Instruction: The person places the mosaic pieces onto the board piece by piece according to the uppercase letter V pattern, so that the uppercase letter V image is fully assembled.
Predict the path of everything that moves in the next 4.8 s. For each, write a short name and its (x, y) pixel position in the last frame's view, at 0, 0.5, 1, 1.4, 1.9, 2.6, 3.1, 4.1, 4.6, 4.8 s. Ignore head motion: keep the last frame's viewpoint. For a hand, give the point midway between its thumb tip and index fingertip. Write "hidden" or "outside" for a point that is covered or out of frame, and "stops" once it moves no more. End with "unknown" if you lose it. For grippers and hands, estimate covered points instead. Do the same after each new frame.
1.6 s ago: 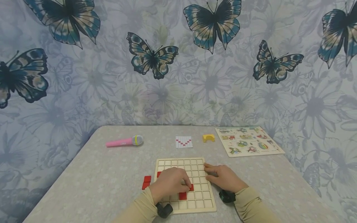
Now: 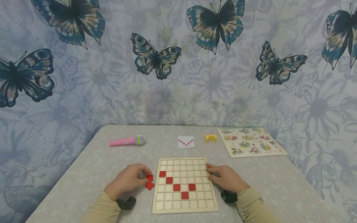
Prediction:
red square mosaic tile: (150, 178) (148, 177) (148, 176) (149, 175) (158, 178) (189, 176) (197, 180) stops
left hand: (145, 178) (143, 178) (143, 176) (145, 176) (154, 179) (184, 178) (192, 181) (194, 182) (165, 169) (146, 174)

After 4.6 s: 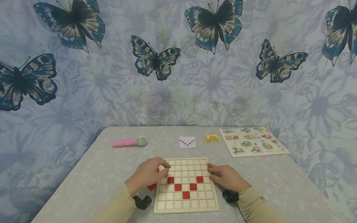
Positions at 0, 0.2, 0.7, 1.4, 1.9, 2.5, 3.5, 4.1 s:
red square mosaic tile: (152, 186) (152, 186) (152, 186) (152, 186) (153, 184) (152, 182) (181, 175) (202, 174)
left hand: (165, 169) (147, 174) (147, 183) (147, 184) (147, 184) (147, 182) (175, 176) (198, 173)

